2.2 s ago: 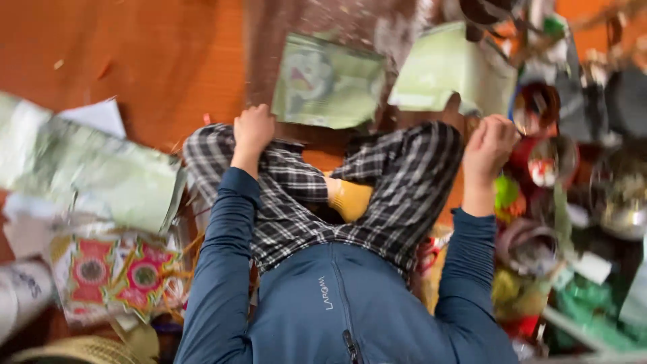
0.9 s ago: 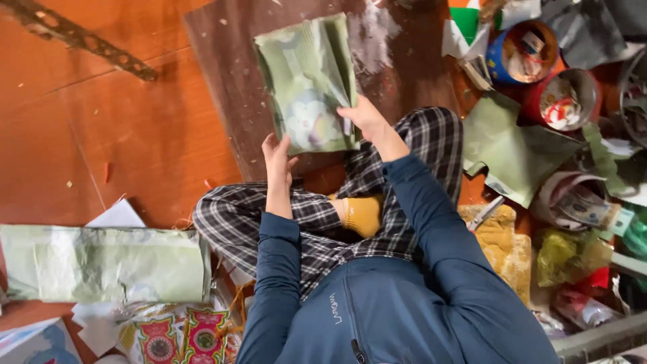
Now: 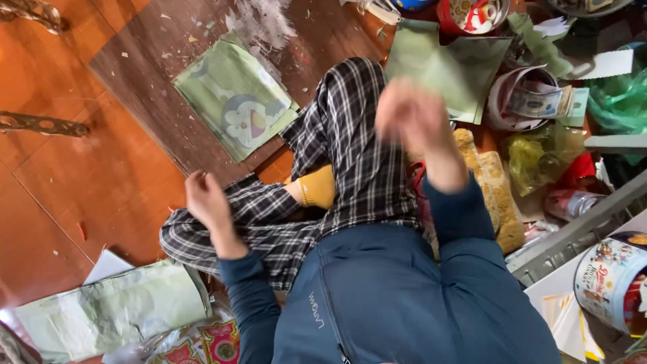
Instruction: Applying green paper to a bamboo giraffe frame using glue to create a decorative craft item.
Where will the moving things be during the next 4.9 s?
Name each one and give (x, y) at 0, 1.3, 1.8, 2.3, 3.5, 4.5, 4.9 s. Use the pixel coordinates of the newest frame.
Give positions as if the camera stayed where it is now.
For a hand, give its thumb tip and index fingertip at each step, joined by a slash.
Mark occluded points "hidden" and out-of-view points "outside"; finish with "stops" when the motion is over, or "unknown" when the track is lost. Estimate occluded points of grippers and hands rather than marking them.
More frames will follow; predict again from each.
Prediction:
notched green paper sheet: (445, 71) (431, 39) hidden hidden (311, 91) (245, 138) (245, 138)
left hand: (211, 175)/(204, 170) (218, 171)/(220, 175) (225, 166)/(222, 166) (221, 167)/(220, 169) (247, 153)/(244, 135) (190, 172)/(209, 170) (207, 170)/(211, 173)
right hand: (390, 119)/(384, 125) (405, 90)/(420, 82) unknown

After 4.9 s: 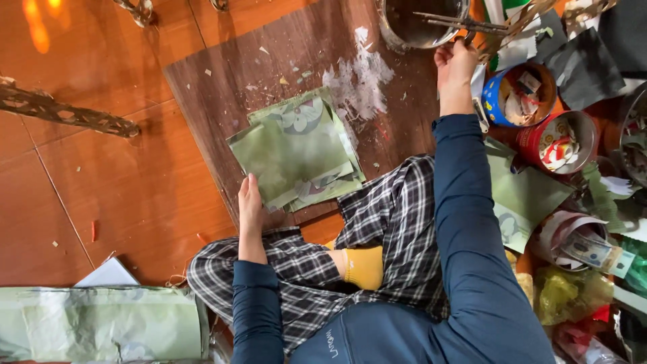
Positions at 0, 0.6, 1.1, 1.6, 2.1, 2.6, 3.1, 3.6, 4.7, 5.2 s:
notched green paper sheet: (286, 155) (287, 152) (287, 146) (288, 150) (284, 145) (290, 140) stops
pair of glue sticks: (457, 22) (430, 57) (419, 65) (382, 92) (378, 100) (313, 121) (295, 133) (320, 164) (308, 158) (310, 126)
left hand: (252, 175)/(250, 178) (268, 181)/(257, 170) (266, 181)/(257, 167) (265, 182)/(254, 171) (265, 177)/(245, 164) (317, 180)/(312, 158) (314, 180)/(306, 157) (298, 179)/(303, 155) (299, 181)/(304, 161) (296, 182)/(302, 163)
right hand: (459, 37)/(456, 36) (442, 61)/(441, 53) (424, 77)/(426, 77) (405, 113)/(395, 108) (399, 115)/(392, 103) (369, 147)/(358, 127) (336, 160)/(329, 139) (355, 197)/(350, 177) (338, 176)/(335, 167) (337, 146)/(335, 139)

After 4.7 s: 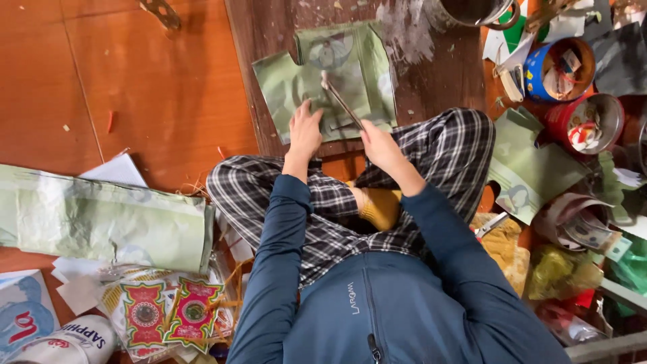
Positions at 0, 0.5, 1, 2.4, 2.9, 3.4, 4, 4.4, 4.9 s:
notched green paper sheet: (311, 86) (310, 82) (308, 81) (313, 68) (316, 74) (327, 69) (336, 64) stops
pair of glue sticks: (343, 102) (349, 68) (374, 119) (453, 11) (447, 7) (415, 28) (319, 88) (311, 92) (344, 111)
left hand: (313, 130)/(323, 110) (310, 131)/(321, 112) (311, 130)/(319, 110) (273, 110)/(259, 104) (275, 113)/(267, 107) (290, 96)/(284, 99) (308, 101)/(304, 95) (305, 101)/(304, 105) (294, 95)/(300, 92)
right hand: (363, 131)/(360, 122) (365, 99)/(363, 92) (392, 152)/(389, 144) (449, 44)/(446, 43) (441, 42)/(436, 35) (425, 58)/(417, 44) (355, 114)/(340, 94) (348, 127)/(333, 102) (373, 141)/(364, 129)

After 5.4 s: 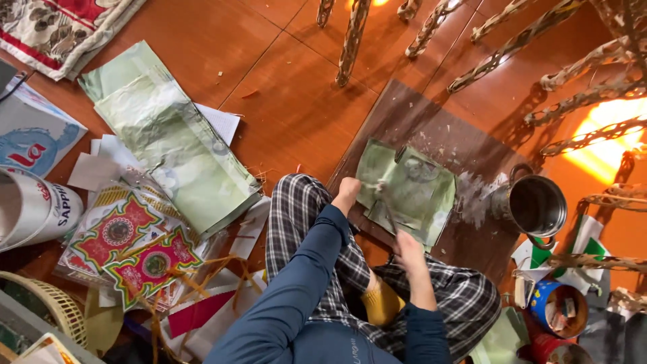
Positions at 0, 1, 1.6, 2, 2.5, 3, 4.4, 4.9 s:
notched green paper sheet: (401, 184) (388, 176) (390, 182) (400, 191) (393, 181) (390, 182) (389, 176) (389, 174)
pair of glue sticks: (388, 209) (492, 213) (500, 215) (465, 208) (405, 162) (420, 150) (480, 187) (451, 193)
left hand: (359, 186)/(358, 190) (350, 180)/(354, 180) (354, 181)/(353, 181) (361, 188)/(361, 185) (355, 189)/(357, 182) (354, 190)/(354, 185) (349, 184)/(348, 178) (348, 183)/(348, 177)
right hand: (400, 232)/(398, 229) (489, 232)/(485, 227) (488, 226)/(486, 219) (454, 243)/(457, 230) (386, 202)/(390, 182) (391, 183)/(394, 167) (447, 212)/(447, 207) (410, 228)/(421, 210)

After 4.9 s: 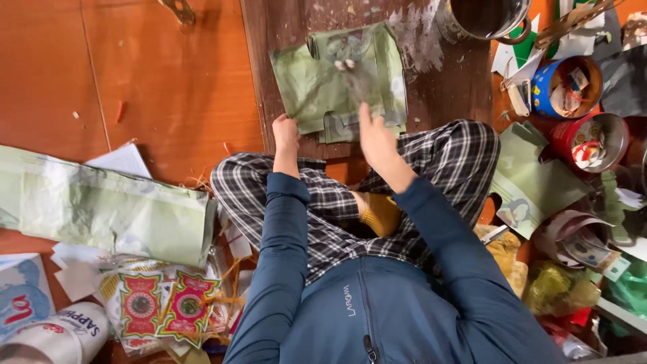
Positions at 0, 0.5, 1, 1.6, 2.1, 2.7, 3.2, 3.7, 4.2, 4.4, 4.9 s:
notched green paper sheet: (326, 79) (327, 80) (333, 82) (317, 91) (326, 76) (314, 95) (363, 75) (409, 81) (382, 58) (387, 55) (381, 68)
pair of glue sticks: (354, 83) (358, 83) (464, 28) (415, 40) stops
woven bamboo giraffe frame: (178, 11) (178, 11) (178, 11) (178, 11) (178, 11) (178, 11) (178, 11) outside outside outside (199, 88)
left hand: (294, 121)/(291, 112) (295, 123)/(292, 114) (291, 115)/(294, 115) (291, 108)/(294, 103) (293, 58)/(293, 51) (307, 123)/(301, 100) (252, 130)/(256, 115) outside outside outside (172, 109)/(167, 97)
right hand: (369, 126)/(367, 102) (380, 131)/(372, 103) (469, 70)/(467, 48) (338, 138)/(336, 133) (316, 141)/(317, 122) (365, 76)/(349, 105) (415, 65)/(393, 48) (453, 67)/(427, 59) (426, 55)/(405, 33) (430, 46)/(408, 22) (423, 69)/(398, 36)

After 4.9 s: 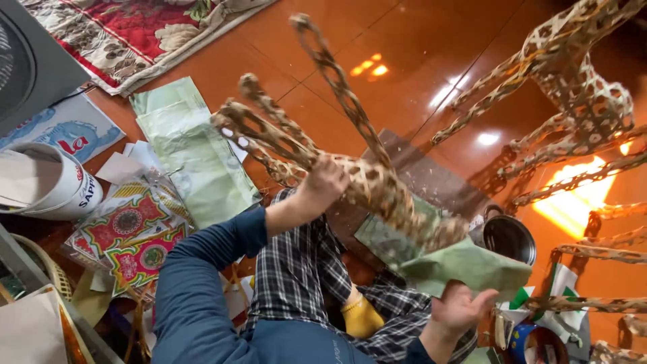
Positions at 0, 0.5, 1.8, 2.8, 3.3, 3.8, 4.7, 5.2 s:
notched green paper sheet: (467, 269) (431, 231) (402, 190) (382, 183) (381, 201) (379, 192) (385, 209) (392, 210)
woven bamboo giraffe frame: (359, 184) (349, 186) (334, 188) (335, 200) (335, 213) (327, 193) (315, 197) (315, 197)
left hand: (329, 177)/(339, 171) (341, 226)/(341, 215) (364, 234)/(366, 213) (353, 173)/(354, 170) (343, 164)/(349, 167) (354, 173)/(349, 176) (356, 187)/(352, 190) (355, 187)/(353, 186)
right hand: (496, 292)/(491, 262) (452, 241)/(444, 217) (370, 209)/(368, 210) (360, 213)/(365, 193) (359, 226)/(357, 207) (358, 218)/(355, 199) (428, 206)/(420, 208) (430, 206)/(433, 210)

